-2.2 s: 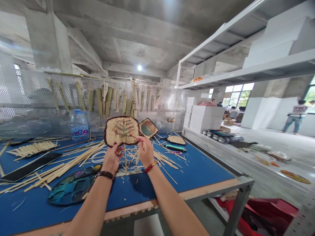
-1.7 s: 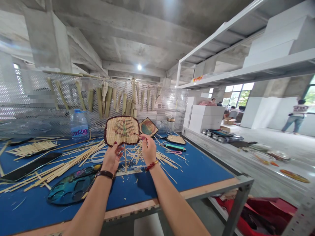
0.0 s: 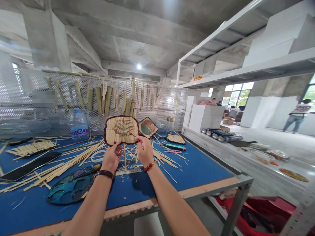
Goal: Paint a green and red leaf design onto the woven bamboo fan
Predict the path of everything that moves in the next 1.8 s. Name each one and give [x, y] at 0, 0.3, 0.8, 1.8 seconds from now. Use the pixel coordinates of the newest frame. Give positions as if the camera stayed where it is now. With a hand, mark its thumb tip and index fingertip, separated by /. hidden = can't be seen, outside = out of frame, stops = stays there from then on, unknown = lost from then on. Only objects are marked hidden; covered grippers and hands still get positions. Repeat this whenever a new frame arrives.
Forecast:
thin red paintbrush: [137, 138] [137, 139] [135, 143] [125, 139]
right hand: [140, 142]/[135, 139] [141, 142]/[136, 139] [136, 144]/[130, 139] [128, 147]/[122, 137]

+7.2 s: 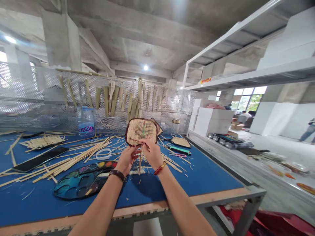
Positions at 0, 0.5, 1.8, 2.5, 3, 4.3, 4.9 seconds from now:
woven bamboo fan with leaf design: [142, 132] [142, 132] [142, 133] [142, 132] [138, 130] [134, 125] [137, 127]
thin red paintbrush: [141, 143] [145, 141] [143, 141] [147, 141] [159, 136] hidden hidden
left hand: [137, 145]/[138, 144] [137, 145]/[138, 144] [138, 146]/[139, 144] [138, 146]/[138, 144] [134, 145]/[134, 143] [129, 142]/[129, 141] [130, 143]/[131, 141]
right hand: [145, 144]/[139, 142] [146, 143]/[141, 141] [148, 144]/[143, 141] [149, 144]/[144, 142] [161, 140]/[159, 132] [139, 152]/[134, 148] [134, 159]/[129, 157]

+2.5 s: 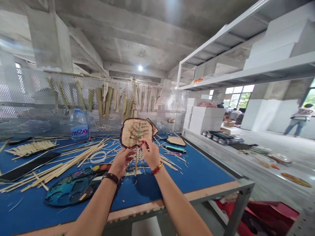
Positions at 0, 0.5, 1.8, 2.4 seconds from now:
woven bamboo fan with leaf design: [136, 133] [132, 131] [128, 126] [131, 128]
thin red paintbrush: [142, 142] [153, 136] hidden hidden
left hand: [132, 147]/[133, 145] [128, 146]/[129, 144] [123, 144]/[123, 142] [125, 144]/[125, 143]
right hand: [143, 145]/[139, 143] [155, 140]/[152, 132] [134, 153]/[129, 149] [129, 160]/[124, 159]

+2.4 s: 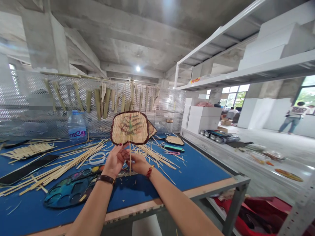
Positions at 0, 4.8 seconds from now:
woven bamboo fan with leaf design: [130, 128] [138, 119]
left hand: [124, 145]/[124, 143] [36, 204]/[44, 195]
right hand: [128, 161]/[123, 159] [111, 166]/[112, 167]

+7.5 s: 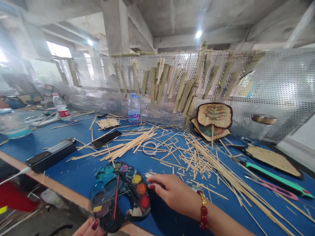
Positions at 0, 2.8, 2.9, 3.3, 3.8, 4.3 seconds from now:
dark oval paint palette: hidden hidden [73, 125] [87, 126] [123, 126] [123, 126]

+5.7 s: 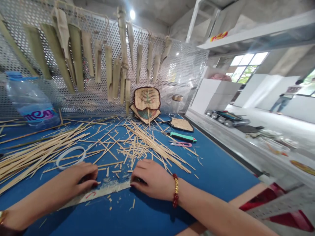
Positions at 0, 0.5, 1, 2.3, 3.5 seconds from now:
white tape ring: [71, 158] [75, 156] [0, 147] outside outside
left hand: [100, 182]/[90, 187] [84, 167]/[84, 164] outside/[1, 156] [52, 167]/[59, 167] [90, 188]/[84, 193]
right hand: [132, 185]/[134, 182] [134, 183]/[134, 182] [136, 180]/[135, 183] [135, 187]/[133, 184] [128, 187]/[130, 186]

